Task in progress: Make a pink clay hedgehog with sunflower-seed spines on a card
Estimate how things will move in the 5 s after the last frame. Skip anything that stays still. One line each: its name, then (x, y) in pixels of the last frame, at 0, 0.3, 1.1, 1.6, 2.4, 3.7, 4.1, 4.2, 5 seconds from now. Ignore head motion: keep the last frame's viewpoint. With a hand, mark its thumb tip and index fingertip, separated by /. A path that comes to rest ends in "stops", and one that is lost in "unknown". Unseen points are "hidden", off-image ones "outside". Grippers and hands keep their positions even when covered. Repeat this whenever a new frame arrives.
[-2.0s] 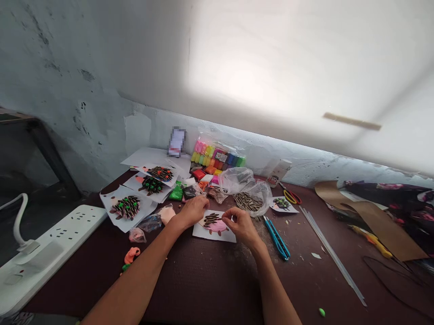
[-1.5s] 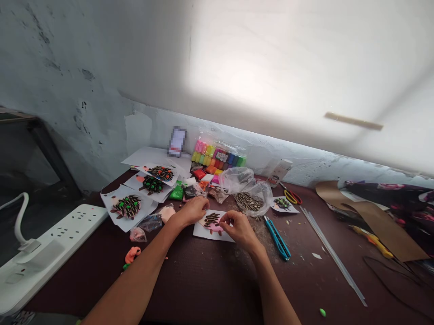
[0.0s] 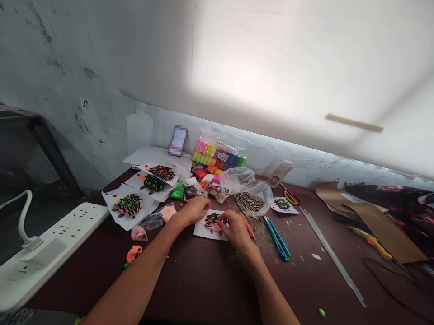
right hand: (219, 221)/(217, 223) (220, 222)/(216, 224) (223, 219)/(215, 217) (222, 221)/(211, 217) (231, 214)/(228, 214) (235, 196)/(231, 196) (235, 197)/(234, 196) (235, 196)/(235, 197) (222, 218)/(219, 218)

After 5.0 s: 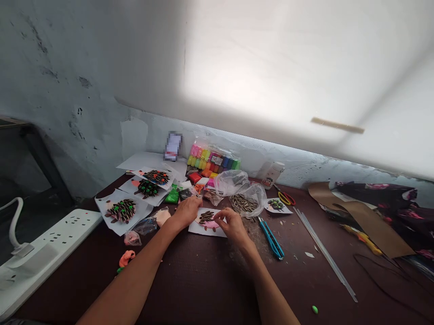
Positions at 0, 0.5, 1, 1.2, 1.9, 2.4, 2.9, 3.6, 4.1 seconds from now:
right hand: (217, 219)/(213, 220) (213, 220)/(211, 221) (211, 220)/(209, 222) (212, 220)/(209, 222) (210, 220)/(208, 222) (231, 209)/(228, 204) (226, 202)/(222, 197) (224, 201)/(222, 201) (227, 201)/(224, 201)

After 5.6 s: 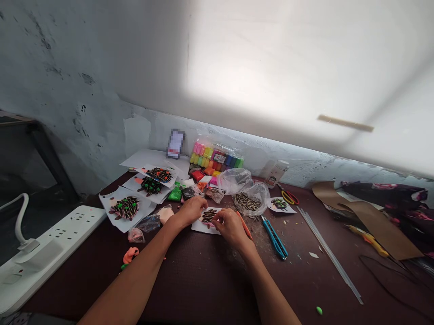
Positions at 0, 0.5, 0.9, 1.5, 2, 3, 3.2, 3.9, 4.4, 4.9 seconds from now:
striped sunflower seed: hidden hidden hidden hidden hidden hidden (226, 198) (221, 211) stops
right hand: (215, 220)/(212, 223) (212, 220)/(212, 224) (211, 220)/(211, 225) (212, 219)/(211, 221) (230, 204)/(224, 197) (229, 199)/(226, 198) (230, 200)/(226, 199) (225, 211)/(221, 212) stops

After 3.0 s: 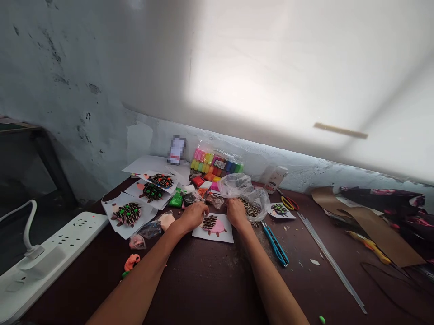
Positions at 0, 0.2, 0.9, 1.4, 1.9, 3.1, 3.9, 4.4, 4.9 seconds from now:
striped sunflower seed: hidden (226, 204) (221, 217) (219, 217) (219, 217) (218, 217) hidden hidden hidden
right hand: (229, 204)/(227, 203) (230, 206)/(226, 205) (225, 217)/(221, 217) (224, 218)/(219, 218) (223, 218)/(219, 217) (224, 216)/(218, 214) (233, 210)/(229, 209) (236, 209)/(231, 208) (228, 215)/(225, 215)

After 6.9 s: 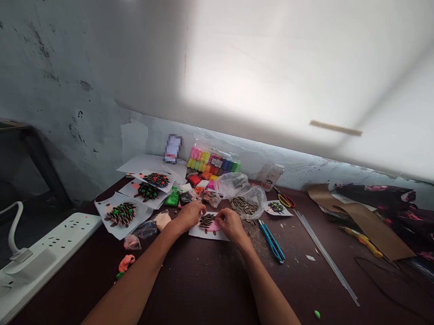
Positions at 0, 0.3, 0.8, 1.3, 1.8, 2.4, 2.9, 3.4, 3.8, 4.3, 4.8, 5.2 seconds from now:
striped sunflower seed: hidden hidden hidden hidden hidden (231, 207) (228, 206) (226, 209) (225, 210) (225, 214) (224, 215) (218, 216)
right hand: (219, 219)/(215, 219) (218, 219)/(215, 219) (223, 213)/(218, 213) (231, 210)/(226, 206) (238, 216)/(233, 209) (234, 207)/(230, 204) (229, 206)/(225, 204) (227, 209)/(225, 209) (227, 210)/(223, 209) (231, 217)/(224, 214) (227, 217)/(224, 217) (224, 216)/(219, 217)

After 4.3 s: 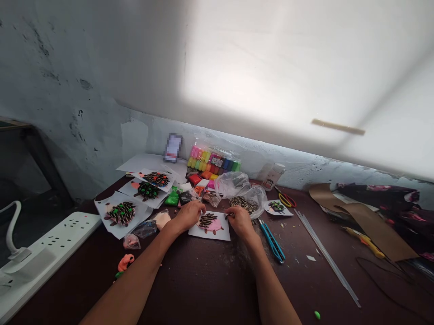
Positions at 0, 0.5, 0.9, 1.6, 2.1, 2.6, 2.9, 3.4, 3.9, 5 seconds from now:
striped sunflower seed: (224, 213) (223, 214) (218, 215) (216, 217) (215, 217) (214, 217) (213, 217) hidden hidden hidden
right hand: (231, 216)/(224, 214) (227, 216)/(224, 217) (223, 216)/(218, 217) (219, 218)/(216, 219) (218, 218)/(215, 219) (218, 219)/(214, 220) (218, 219)/(213, 220) (234, 214)/(229, 212) (235, 211)/(232, 211) (220, 220)/(216, 221)

